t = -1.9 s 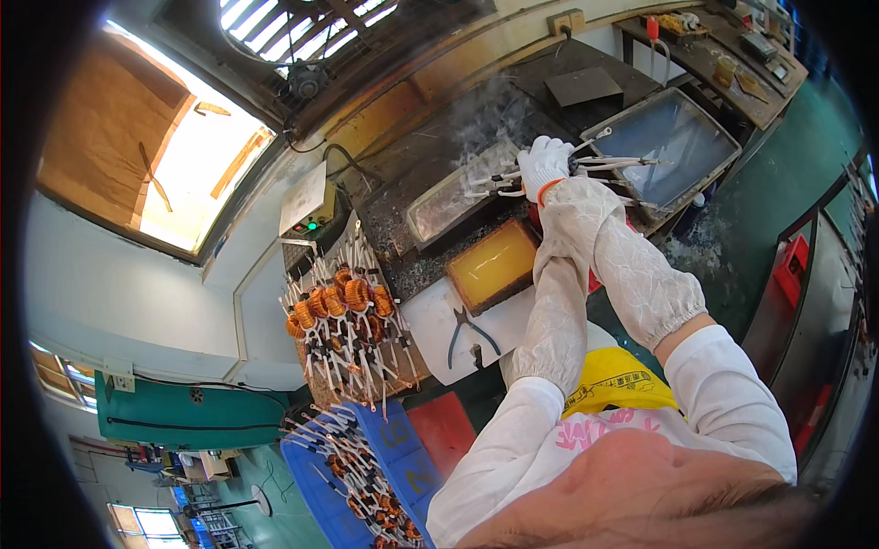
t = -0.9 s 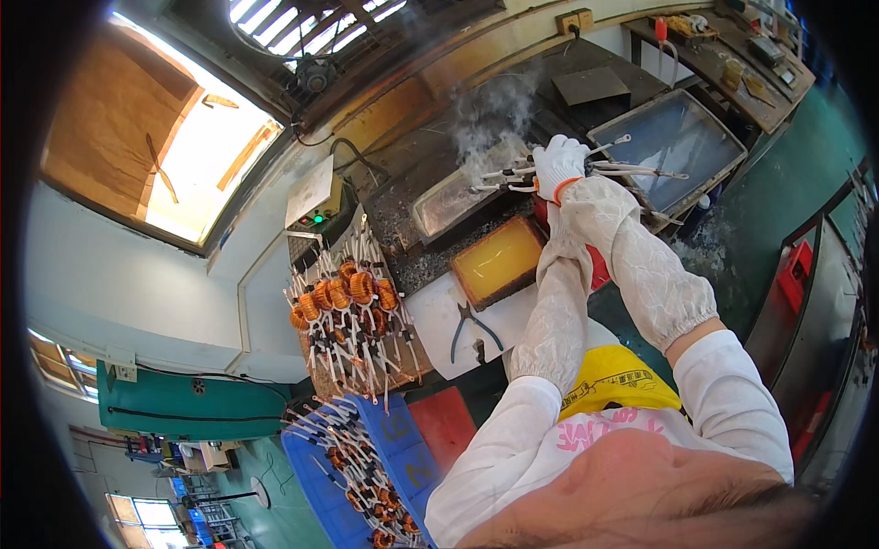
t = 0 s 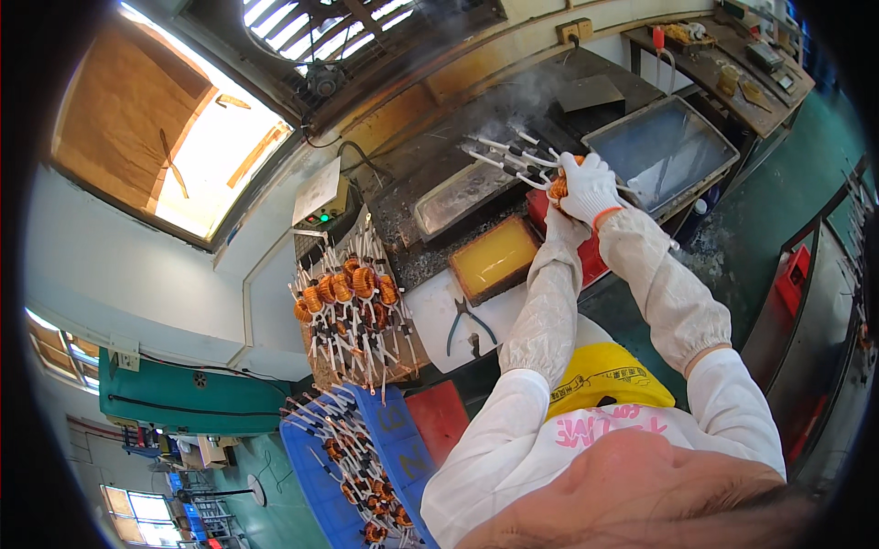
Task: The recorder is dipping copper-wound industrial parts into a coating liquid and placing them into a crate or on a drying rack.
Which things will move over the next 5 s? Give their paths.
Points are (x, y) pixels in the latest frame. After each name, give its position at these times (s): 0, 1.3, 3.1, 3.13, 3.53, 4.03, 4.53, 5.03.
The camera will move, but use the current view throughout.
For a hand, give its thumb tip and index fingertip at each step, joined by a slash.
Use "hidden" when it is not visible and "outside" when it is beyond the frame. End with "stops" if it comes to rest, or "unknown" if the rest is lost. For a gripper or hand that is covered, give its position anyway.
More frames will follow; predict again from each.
copper-wound toroidal coil with white leads: (574, 165) (607, 184) (613, 183) (610, 182) (605, 182) (596, 180) (598, 184) (605, 181)
right hand: (561, 196)/(570, 168) (592, 212)/(605, 171) (553, 186)/(545, 151) (548, 194)/(536, 161) (536, 134)/(526, 117) (585, 179)/(581, 149) (589, 179)/(591, 147) (617, 189)/(616, 163)

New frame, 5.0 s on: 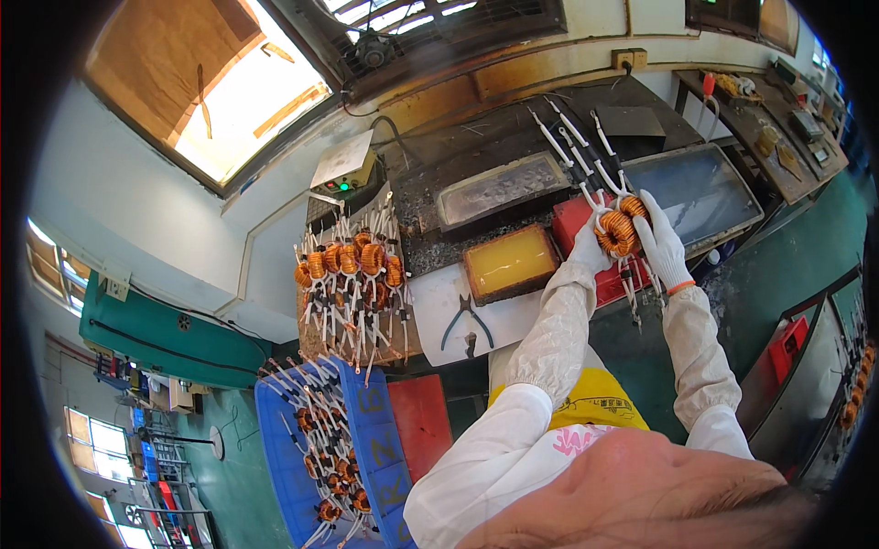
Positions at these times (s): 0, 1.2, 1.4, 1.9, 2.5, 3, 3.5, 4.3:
copper-wound toroidal coil with white leads: (615, 233) (602, 235) (599, 233) stops
copper-wound toroidal coil with white leads: (632, 210) (635, 215) (629, 212) (632, 213) (633, 213) (686, 219) (707, 271) (786, 271)
left hand: (595, 208)/(615, 203) (588, 212)/(608, 210) (585, 209)/(603, 207) (586, 210)/(605, 208) (586, 211)/(606, 207) (584, 206)/(605, 203) (577, 206)/(598, 207) (574, 206)/(600, 213)
right hand: (642, 219)/(646, 195) (640, 228)/(650, 206) (635, 224)/(644, 201) (636, 225)/(645, 203) (635, 223)/(648, 197) (696, 219)/(691, 204) (713, 270)/(717, 253) (791, 276)/(796, 260)

